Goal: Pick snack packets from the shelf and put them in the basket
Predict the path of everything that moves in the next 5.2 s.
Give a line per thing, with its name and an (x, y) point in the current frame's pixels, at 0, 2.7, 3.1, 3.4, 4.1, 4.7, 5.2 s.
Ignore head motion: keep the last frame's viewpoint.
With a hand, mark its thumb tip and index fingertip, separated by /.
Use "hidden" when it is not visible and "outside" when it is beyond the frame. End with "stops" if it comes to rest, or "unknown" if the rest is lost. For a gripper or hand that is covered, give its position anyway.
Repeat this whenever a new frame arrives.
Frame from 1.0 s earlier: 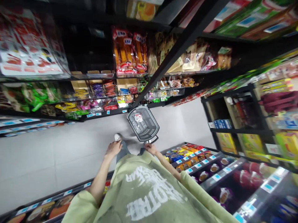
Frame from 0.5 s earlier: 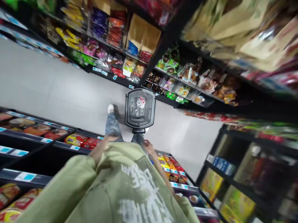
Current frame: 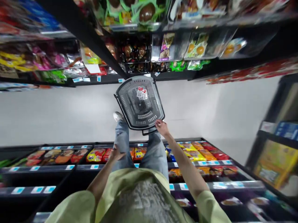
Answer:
red and white snack packet: (140, 92) (52, 141) (42, 127) (52, 132) (54, 133) (63, 139) (62, 141)
red and white snack packet: (144, 95) outside outside hidden hidden outside outside
right hand: (156, 124)/(155, 122) outside/(18, 200) unknown

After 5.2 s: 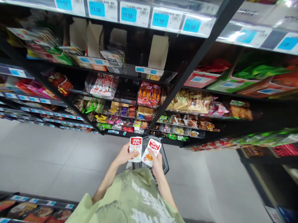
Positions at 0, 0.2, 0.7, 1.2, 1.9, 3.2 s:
red and white snack packet: (136, 149) (136, 149) (132, 146) (126, 150) (124, 148) (143, 149)
red and white snack packet: (151, 152) (151, 153) (148, 154) (149, 153) (158, 156) hidden
left hand: (140, 153)/(138, 146) (140, 153)/(138, 146) (136, 150)/(132, 137) (122, 140)/(134, 136) (121, 139)/(132, 134) (144, 148)/(143, 143)
right hand: (149, 149)/(148, 149) (148, 150)/(147, 149) (146, 150)/(146, 150) (146, 150)/(148, 147) (161, 147)/(151, 144) (144, 152)/(145, 148)

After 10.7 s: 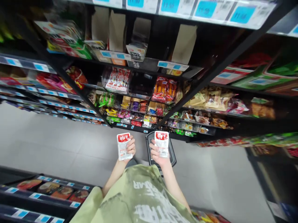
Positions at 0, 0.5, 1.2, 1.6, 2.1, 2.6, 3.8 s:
red and white snack packet: (124, 146) (112, 134) (118, 126) (136, 115) (139, 116) (140, 116) (144, 123)
red and white snack packet: (161, 144) (147, 130) (149, 117) (157, 115) (159, 114) (150, 110) (150, 121)
left hand: (130, 138)/(128, 140) (118, 128)/(116, 128) (123, 121)/(121, 120) (132, 110)/(132, 113) (136, 110)/(135, 114) (136, 110)/(135, 114) (146, 124)/(146, 122)
right hand: (156, 142)/(154, 143) (142, 129)/(141, 131) (143, 117)/(144, 121) (151, 113)/(152, 118) (153, 112)/(155, 118) (154, 109)/(154, 113) (148, 124)/(145, 119)

